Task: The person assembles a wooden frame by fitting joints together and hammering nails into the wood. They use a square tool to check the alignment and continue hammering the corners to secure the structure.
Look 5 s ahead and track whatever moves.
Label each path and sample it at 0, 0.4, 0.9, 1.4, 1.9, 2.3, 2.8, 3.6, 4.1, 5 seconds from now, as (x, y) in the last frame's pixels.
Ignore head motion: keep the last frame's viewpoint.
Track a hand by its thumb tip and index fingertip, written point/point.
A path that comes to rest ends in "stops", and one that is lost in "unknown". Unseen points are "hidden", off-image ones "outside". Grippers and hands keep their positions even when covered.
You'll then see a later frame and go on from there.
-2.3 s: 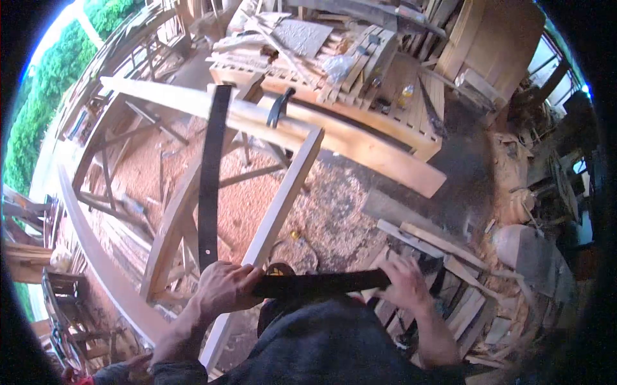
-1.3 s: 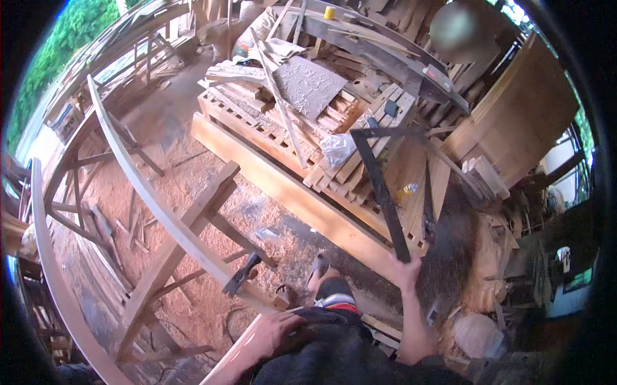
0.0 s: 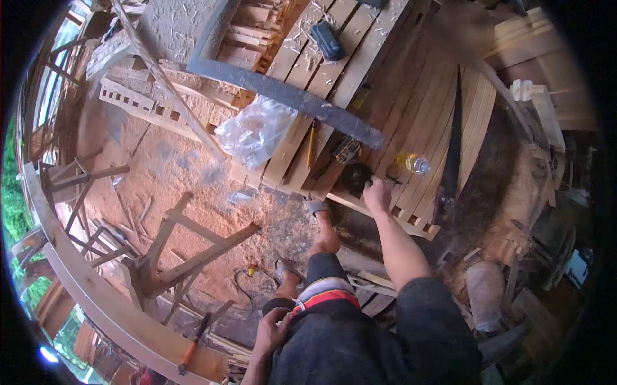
claw hammer with orange and black handle: (193, 345) (193, 345) (193, 345) (193, 345) (177, 331) outside outside (248, 384) outside outside
pale three-sided wooden frame: (125, 337) (125, 337) (125, 337) (125, 337) (125, 337) (125, 337) (125, 337) (125, 337) (125, 337) outside
dark steel nail: hidden hidden (310, 229) outside outside outside outside outside outside outside
left hand: (291, 316)/(288, 311) (282, 330)/(284, 330) (273, 329)/(276, 324) outside outside outside outside outside outside outside
right hand: (368, 182)/(368, 181) (366, 177)/(371, 174) (311, 241)/(308, 243) (221, 365)/(217, 363) (177, 331)/(169, 323) (164, 383)/(160, 383) outside (244, 384)/(243, 384) outside outside

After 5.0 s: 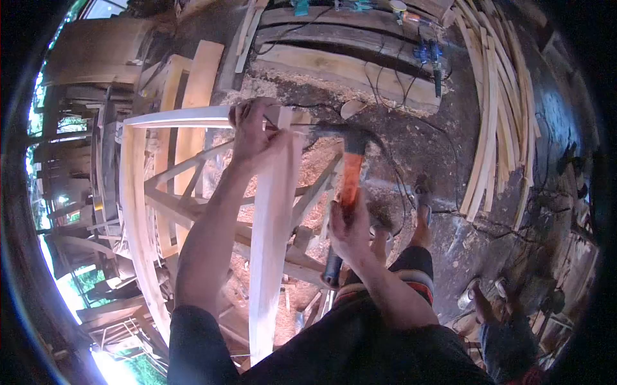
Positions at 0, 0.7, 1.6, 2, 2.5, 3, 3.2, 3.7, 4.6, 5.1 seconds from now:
claw hammer with orange and black handle: (349, 188) (354, 188) (430, 124) (422, 93) (356, 69) (341, 69) (344, 45) (347, 52) (343, 36) (338, 31)
pale three-sided wooden frame: (198, 117) (201, 116) (189, 118) (202, 119) (202, 119) (202, 119) (202, 119) (202, 119) (207, 155) (206, 151)
dark steel nail: (271, 122) (270, 123) hidden hidden (293, 107) (287, 107) (287, 112) (289, 107) (290, 131) (290, 131)
left hand: (282, 131)/(275, 105) (280, 132)/(275, 105) (261, 99)/(261, 80) (287, 79)/(290, 80) (294, 86)/(291, 90) (291, 95)/(287, 90) (290, 99)/(286, 96) (293, 91)/(289, 90) (289, 154)/(265, 166) (276, 148)/(267, 165)
right hand: (341, 203)/(348, 197) (346, 194)/(351, 193) (422, 143)/(425, 141) (424, 109)/(423, 108) (383, 84)/(373, 75) (372, 74)/(360, 65) (366, 55)/(356, 46) (366, 59)/(360, 52) (363, 30)/(360, 39) (361, 22)/(360, 32)

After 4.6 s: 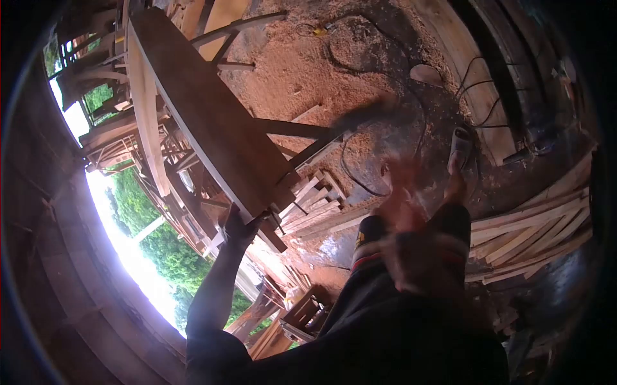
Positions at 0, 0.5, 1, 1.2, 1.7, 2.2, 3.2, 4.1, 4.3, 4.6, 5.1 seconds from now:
claw hammer with orange and black handle: (401, 188) (409, 170) (555, 196) (350, 194) (488, 158) (530, 231) (378, 200) (532, 174) (335, 213) (524, 224) (372, 209)
right hand: (399, 249)/(399, 228) (423, 234)/(416, 222) (453, 219)/(457, 205) (375, 244)/(385, 228) (452, 214)/(449, 211) (438, 210)/(436, 204) (385, 219)/(388, 210) (437, 205)/(437, 193) (375, 231)/(378, 217) (434, 205)/(435, 192) (362, 248)/(367, 234)

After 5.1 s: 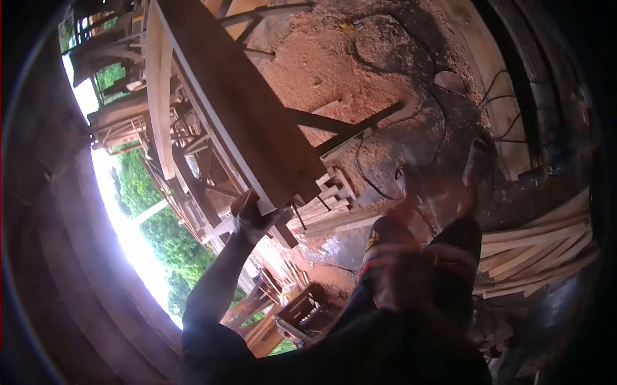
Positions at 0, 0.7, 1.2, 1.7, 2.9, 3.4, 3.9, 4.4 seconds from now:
claw hammer with orange and black handle: (410, 212) (568, 233) (541, 221) (521, 165) (295, 245) (331, 242) (338, 277) (326, 259)
pale three-sided wooden frame: (236, 96) (236, 104) (235, 110) (229, 97) (213, 85) (209, 74) stops
left hand: (288, 207)/(270, 188) (286, 205)/(270, 186) (286, 206)/(269, 184) (270, 216)/(250, 197) (221, 229)/(227, 225) (206, 195)/(204, 189) (250, 267)/(242, 258) (289, 266)/(275, 250)
right hand: (397, 253)/(402, 237) (480, 221)/(484, 203) (428, 240)/(440, 218) (501, 197)/(507, 196) (293, 220)/(303, 204) (319, 266)/(340, 251) (334, 301)/(349, 298) (340, 286)/(345, 276)

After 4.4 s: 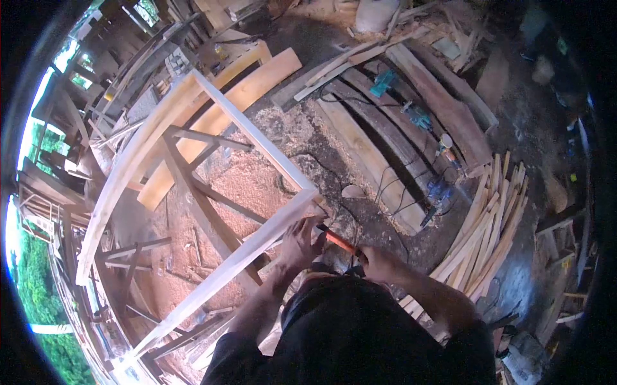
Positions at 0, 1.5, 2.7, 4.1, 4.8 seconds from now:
claw hammer with orange and black handle: (341, 243) (342, 240) (343, 241) (362, 271) (379, 252)
pale three-sided wooden frame: (253, 132) (246, 128) (256, 133) (318, 113) (318, 113)
left hand: (325, 238)/(319, 215) (318, 219)/(325, 204) (323, 222)/(326, 209) (324, 254)/(327, 247) (328, 180)/(331, 176)
right hand: (360, 257)/(359, 253) (355, 272)/(362, 260) (344, 271)/(364, 257) (368, 287)/(376, 283) (374, 263)/(379, 262)

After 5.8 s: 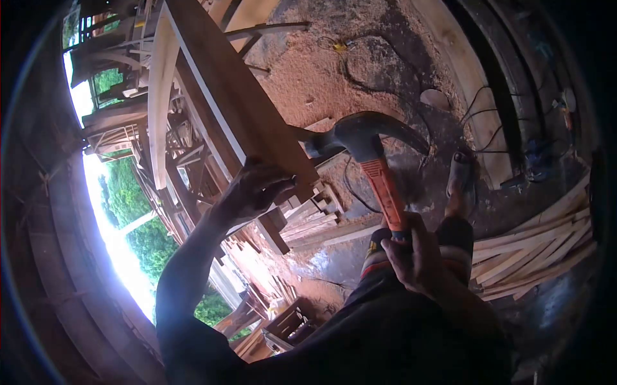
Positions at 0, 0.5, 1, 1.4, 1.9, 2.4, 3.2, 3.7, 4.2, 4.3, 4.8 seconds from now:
claw hammer with orange and black handle: (385, 193) (401, 203) (390, 195) (422, 186) (541, 200) (362, 213) (521, 223) (348, 219) (380, 222) (474, 179) (540, 170)
pale three-sided wooden frame: (236, 91) (236, 91) (236, 91) (236, 91) (236, 91) (236, 91) (244, 103) (241, 103) (243, 107) (246, 112) (250, 118)
left hand: (288, 188)/(292, 181) (291, 189)/(295, 182) (290, 191)/(295, 182) (294, 206)/(296, 183) (288, 200)/(297, 180) (286, 202)/(295, 180) (281, 207)/(265, 198) (284, 212)/(265, 202) (281, 210)/(265, 195) stops
right hand: (387, 246)/(394, 222) (393, 253)/(403, 226) (405, 248)/(411, 223) (406, 247)/(416, 219) (427, 259)/(429, 245) (392, 258)/(401, 250) (431, 234)/(430, 224) (396, 242)/(398, 235) (402, 247)/(406, 243) (454, 226)/(455, 226) (472, 209)/(472, 210)

